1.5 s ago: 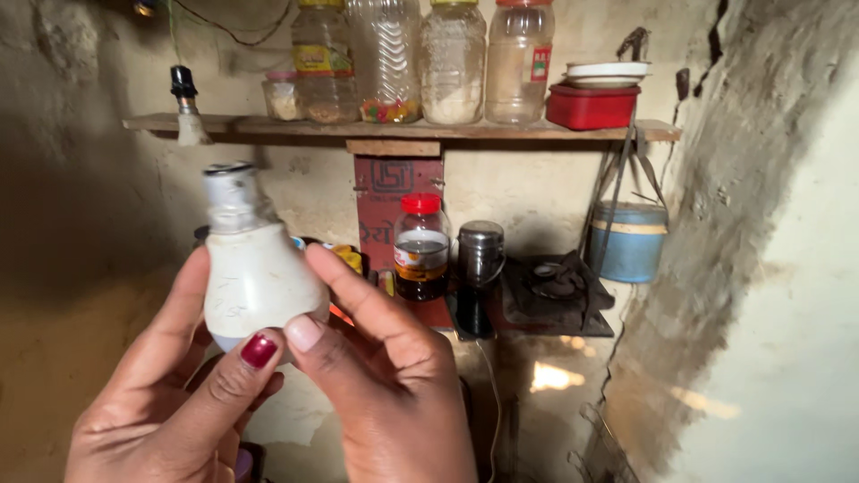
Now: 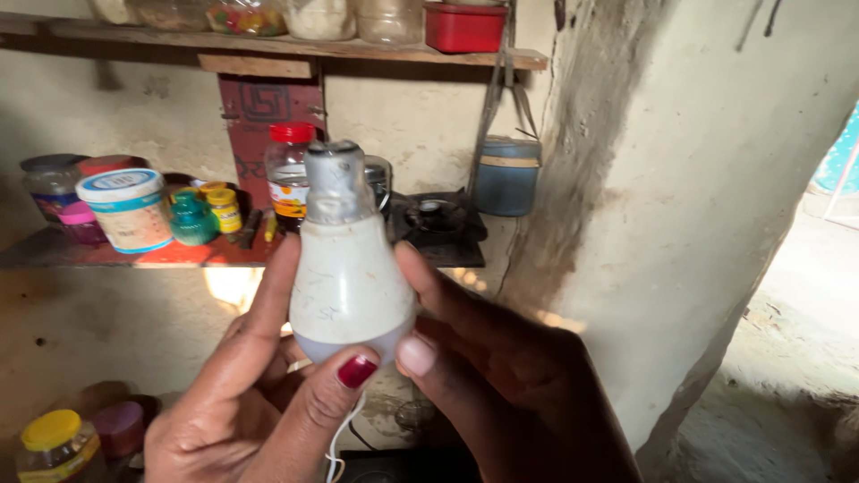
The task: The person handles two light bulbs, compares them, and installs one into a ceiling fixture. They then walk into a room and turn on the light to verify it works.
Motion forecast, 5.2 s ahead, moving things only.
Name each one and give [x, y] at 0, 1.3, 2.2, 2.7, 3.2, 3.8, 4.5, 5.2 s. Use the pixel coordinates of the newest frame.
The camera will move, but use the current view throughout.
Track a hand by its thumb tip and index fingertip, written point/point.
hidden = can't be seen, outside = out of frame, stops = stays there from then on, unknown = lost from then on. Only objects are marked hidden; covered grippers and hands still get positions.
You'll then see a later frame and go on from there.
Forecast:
white LED light bulb: [349, 268] [477, 360] [740, 452] outside outside hidden outside outside
left hand: [358, 359]/[299, 251] [457, 477]/[418, 351] outside/[661, 435] outside outside unknown
right hand: [409, 352]/[401, 262] [562, 471]/[544, 354] outside/[814, 448] outside unknown

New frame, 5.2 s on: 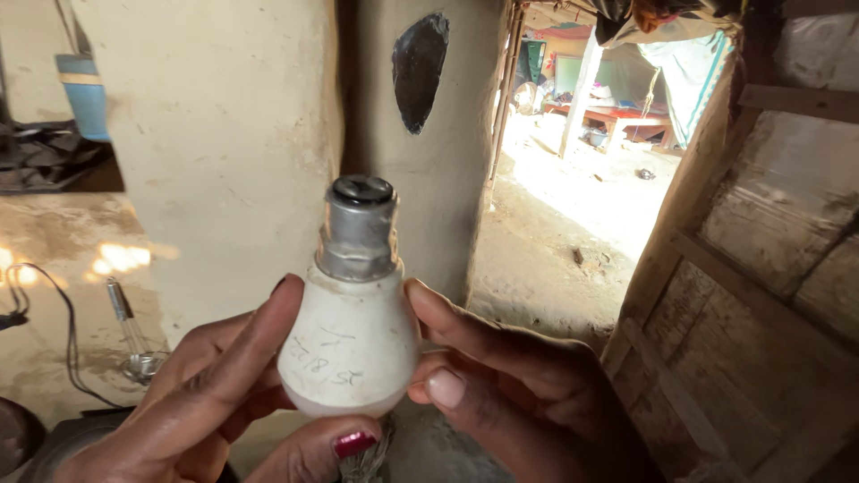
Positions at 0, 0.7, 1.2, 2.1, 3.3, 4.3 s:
white LED light bulb: [352, 311] [442, 199] [516, 163] [523, 132] [574, 117] [539, 109]
left hand: [335, 426]/[306, 294] [436, 245]/[422, 187] [518, 195]/[506, 152] [523, 153]/[515, 127] [581, 134]/[576, 105] [541, 125]/[535, 103]
right hand: [447, 384]/[425, 309] [488, 229]/[473, 204] [551, 191]/[535, 168] [549, 153]/[535, 136] [591, 138]/[579, 123] [554, 123]/[545, 112]

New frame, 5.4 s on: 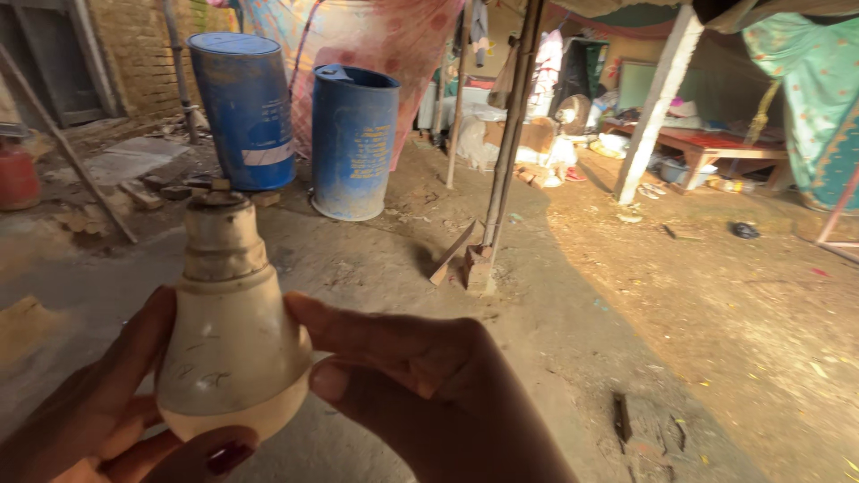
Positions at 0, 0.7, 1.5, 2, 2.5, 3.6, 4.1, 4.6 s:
white LED light bulb: [231, 335] [291, 268] [272, 152] [273, 89] [232, 55] [281, 35] [305, 39] [344, 53]
left hand: [235, 435]/[196, 301] [217, 275]/[233, 275] [255, 202]/[236, 165] [261, 135]/[235, 112] [227, 98]/[203, 65] [279, 62]/[268, 37] [305, 69]/[296, 42] [331, 57]/[340, 65]
right hand: [325, 379]/[299, 314] [370, 273]/[346, 233] [314, 145]/[299, 126] [313, 73]/[297, 59] [261, 46]/[250, 36] [296, 35]/[292, 30] [314, 36]/[313, 31] [345, 44]/[348, 39]

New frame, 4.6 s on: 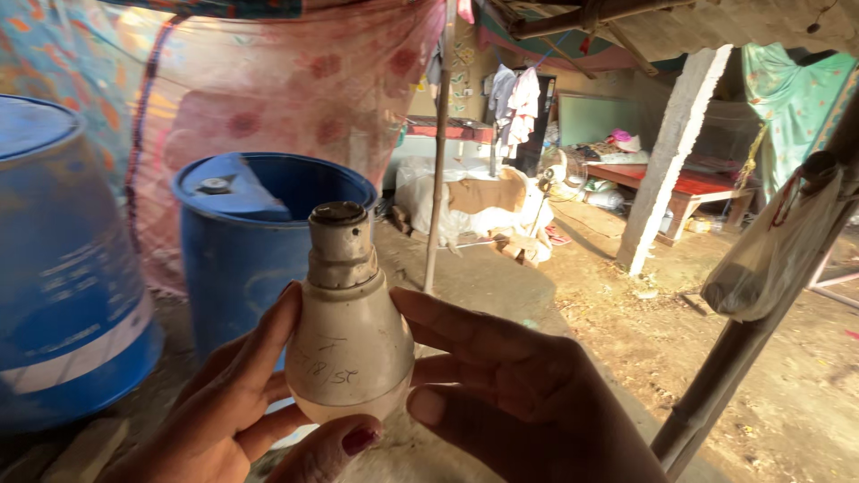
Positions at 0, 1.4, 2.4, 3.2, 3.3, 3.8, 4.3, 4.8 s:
white LED light bulb: [348, 326] [491, 143] [540, 137] [580, 120] [583, 120] [601, 114] [614, 105] [615, 78]
left hand: [267, 316]/[298, 305] [470, 154]/[473, 142] [533, 159]/[529, 139] [578, 130]/[575, 117] [582, 130]/[578, 117] [596, 123]/[594, 114] [607, 112]/[606, 105] [608, 84]/[608, 73]
right hand: [420, 403]/[400, 307] [503, 146]/[501, 133] [553, 137]/[549, 132] [584, 123]/[585, 119] [586, 123]/[587, 118] [607, 117]/[605, 112] [617, 108]/[618, 100] [616, 84]/[619, 74]

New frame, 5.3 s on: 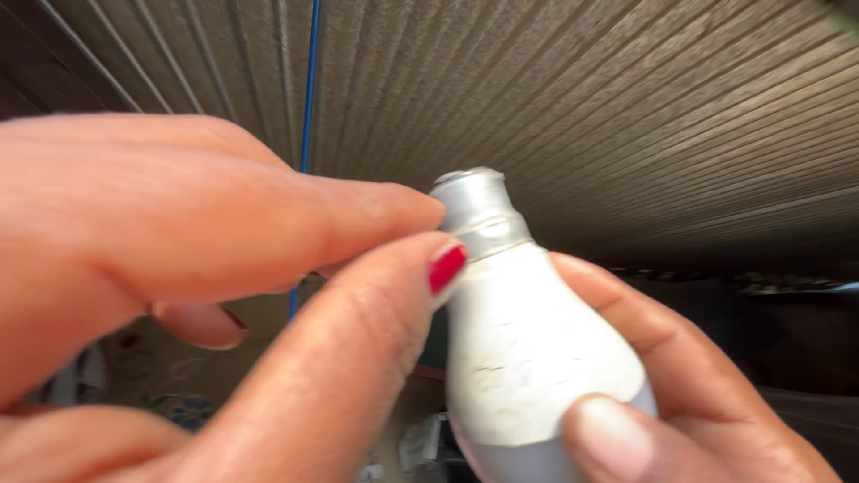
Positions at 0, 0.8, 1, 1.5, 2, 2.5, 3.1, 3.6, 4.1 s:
white LED light bulb: [530, 335] [536, 254] [524, 239] [425, 193] [223, 104] [39, 56] outside outside outside
left hand: [337, 270]/[315, 187] [644, 29]/[628, 0] outside outside outside outside outside outside outside
right hand: [589, 390]/[572, 294] [551, 272]/[555, 234] [541, 245]/[536, 221] [434, 228]/[434, 182] [211, 136]/[225, 82] outside/[74, 30] outside outside outside

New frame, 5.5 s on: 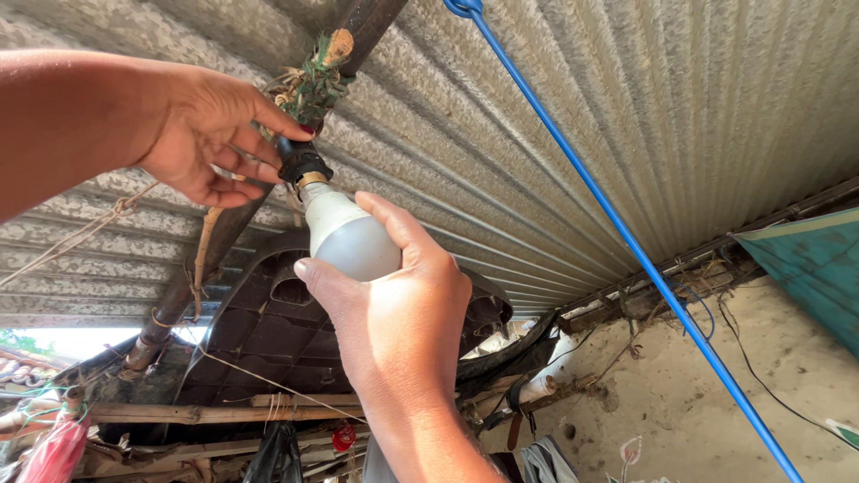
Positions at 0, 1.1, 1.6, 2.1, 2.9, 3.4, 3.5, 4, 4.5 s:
white LED light bulb: [346, 232] [350, 225] [331, 233] [339, 218] [308, 244] [264, 236] [263, 236] [226, 229] [229, 221]
left hand: [309, 135]/[281, 171] [322, 124]/[301, 159] [306, 128]/[272, 161] [304, 135]/[276, 174] [295, 135]/[267, 169] [301, 130]/[256, 159] [295, 131]/[251, 149] [270, 134]/[233, 136] [257, 122]/[233, 124]
right hand: [301, 266]/[361, 196] [304, 249]/[375, 208] [280, 245]/[358, 209] [289, 236]/[362, 189] [257, 251]/[331, 233] [214, 247]/[297, 243] [206, 247]/[292, 243] [183, 242]/[273, 237] [162, 235]/[269, 232]

